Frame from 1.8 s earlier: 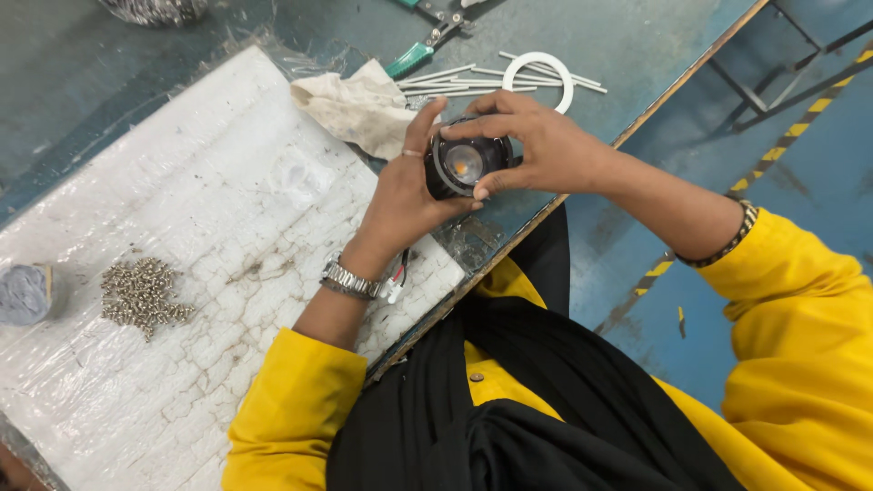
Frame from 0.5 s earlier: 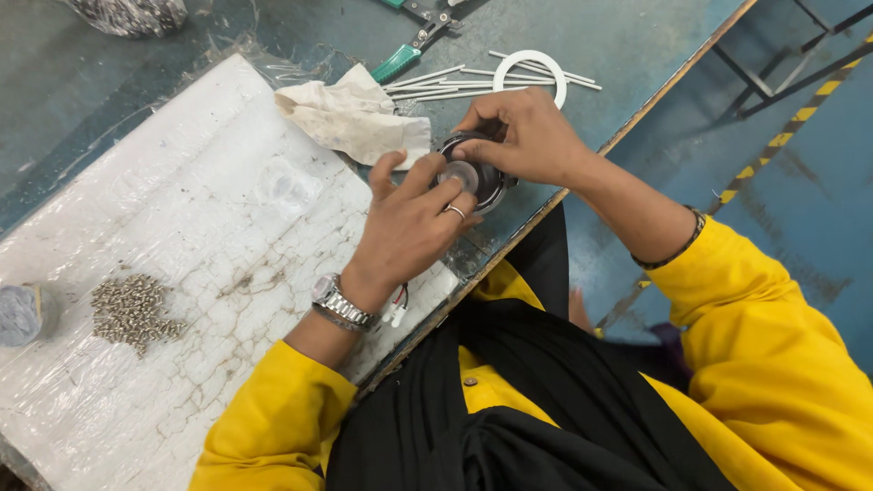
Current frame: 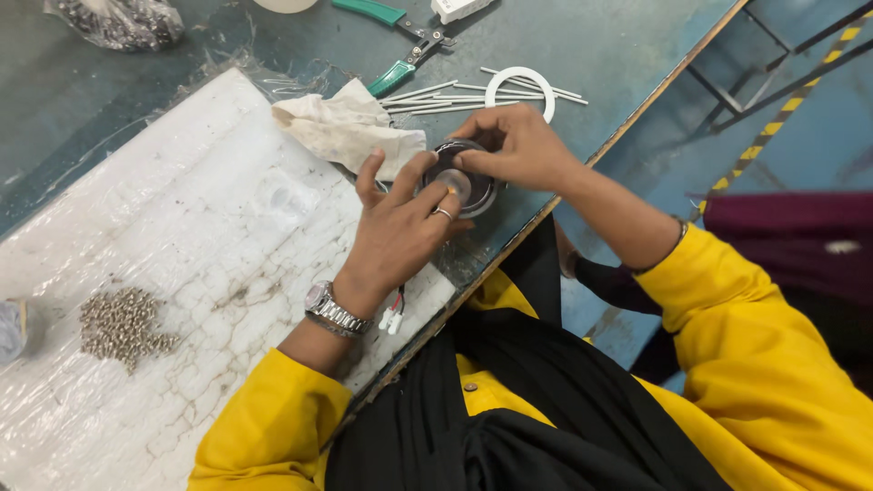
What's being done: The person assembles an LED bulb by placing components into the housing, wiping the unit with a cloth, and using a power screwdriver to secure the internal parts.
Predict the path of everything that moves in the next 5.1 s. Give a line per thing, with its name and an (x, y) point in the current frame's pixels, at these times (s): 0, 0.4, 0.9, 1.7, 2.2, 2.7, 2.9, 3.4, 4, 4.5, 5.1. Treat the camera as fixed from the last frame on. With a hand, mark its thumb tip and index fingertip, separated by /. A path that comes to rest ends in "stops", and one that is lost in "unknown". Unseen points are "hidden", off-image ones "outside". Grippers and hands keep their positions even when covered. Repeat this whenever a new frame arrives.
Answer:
black LED lamp housing: (461, 179) (466, 172) (451, 170) (470, 160) (473, 159) (473, 161) (474, 159) (471, 162) (476, 164) (477, 162) (464, 172)
white trim ring: (520, 98) (520, 98) (520, 98) (485, 146) (472, 142) (497, 125) (466, 141) (462, 150) (471, 151) (474, 144) (459, 147)
left hand: (466, 218)/(459, 193) (468, 213)/(458, 196) (476, 230)/(432, 131) (485, 202)/(449, 119) (487, 204)/(454, 124) (491, 209)/(454, 123) (491, 208)/(456, 123) (484, 208)/(461, 129) (485, 207)/(460, 128) (485, 201)/(462, 132) (475, 192)/(459, 146)
right hand: (462, 161)/(456, 144) (458, 150)/(460, 134) (503, 101)/(492, 47) (511, 180)/(460, 110) (499, 187)/(454, 114) (538, 172)/(508, 59) (505, 188)/(460, 105) (498, 190)/(442, 114) (497, 196)/(448, 116) (516, 173)/(440, 104) (504, 164)/(433, 122)

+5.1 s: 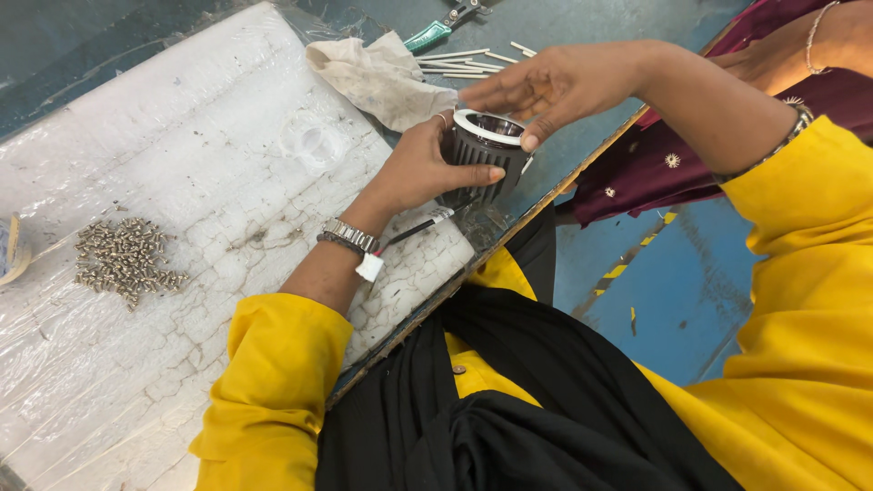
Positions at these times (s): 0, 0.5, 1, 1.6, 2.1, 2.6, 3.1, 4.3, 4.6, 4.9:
black LED lamp housing: (486, 155) (485, 161) (492, 165) (495, 162) (495, 156) (497, 160) (502, 180) (494, 206) (483, 195) (483, 189)
white trim ring: (492, 127) (494, 133) (506, 141) (507, 141) (507, 138) (509, 143) (511, 177) (497, 203) (485, 193) (485, 187)
left hand: (496, 178)/(480, 127) (491, 184)/(478, 138) (489, 196)/(484, 144) (493, 193)/(477, 129) (500, 188)/(474, 130) (507, 190)/(476, 131) (497, 225)/(486, 146) (481, 238)/(490, 223) (470, 234)/(470, 204) (473, 233)/(472, 200)
right hand: (531, 154)/(461, 96) (531, 157)/(473, 117) (535, 181)/(471, 138) (535, 184)/(467, 121) (539, 177)/(470, 119) (540, 183)/(474, 123) (524, 225)/(470, 153) (501, 154)/(492, 155) stops

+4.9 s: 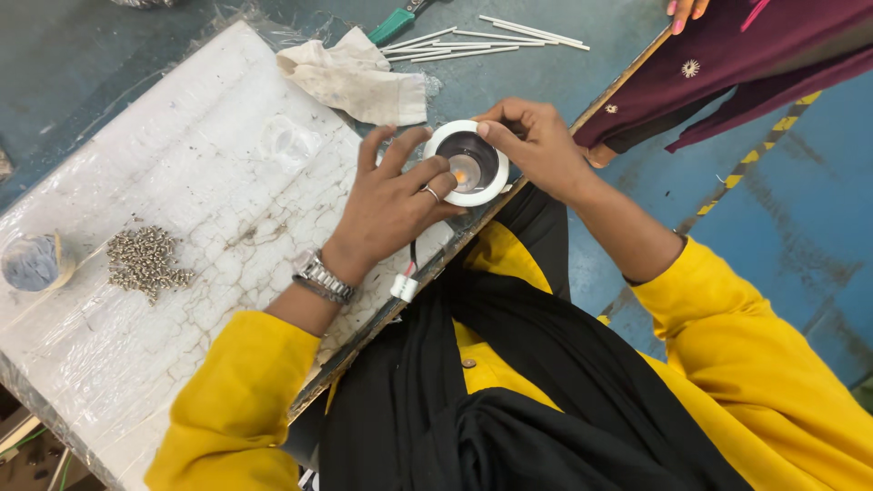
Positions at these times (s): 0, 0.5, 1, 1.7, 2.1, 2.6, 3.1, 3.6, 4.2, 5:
black LED lamp housing: (465, 165) (502, 146) (501, 149) (496, 139) (490, 136) (487, 138) (494, 151) (496, 162) (498, 150) (499, 175)
white trim ring: (467, 162) (507, 142) (505, 146) (496, 133) (492, 129) (490, 133) (493, 149) (496, 157) (501, 146) (505, 159)
left hand: (461, 210)/(452, 178) (517, 185)/(490, 105) (517, 189)/(484, 108) (501, 189)/(477, 101) (498, 188)/(477, 103) (495, 182)/(473, 103) (497, 190)/(483, 118) (507, 193)/(485, 139) (516, 201)/(487, 122) (514, 187)/(496, 131)
right hand: (482, 128)/(475, 130) (508, 117)/(505, 92) (506, 115)/(510, 86) (475, 185)/(485, 61) (463, 180)/(482, 56) (465, 180)/(474, 82) (471, 192)/(466, 114) (480, 160)/(473, 118) (619, 82)/(579, 39) (500, 181)/(481, 145)

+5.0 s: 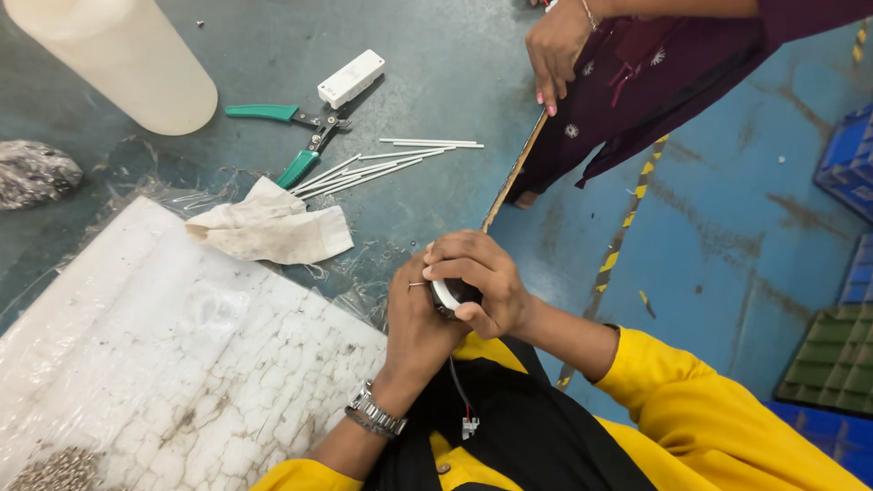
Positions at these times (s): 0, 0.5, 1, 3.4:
left hand: (472, 300)/(446, 256) (461, 321)/(449, 265) (469, 307)/(443, 262) (382, 232)/(371, 208)
right hand: (458, 313)/(434, 274) (448, 328)/(411, 294) (453, 312)/(424, 285) (341, 146)/(302, 146)

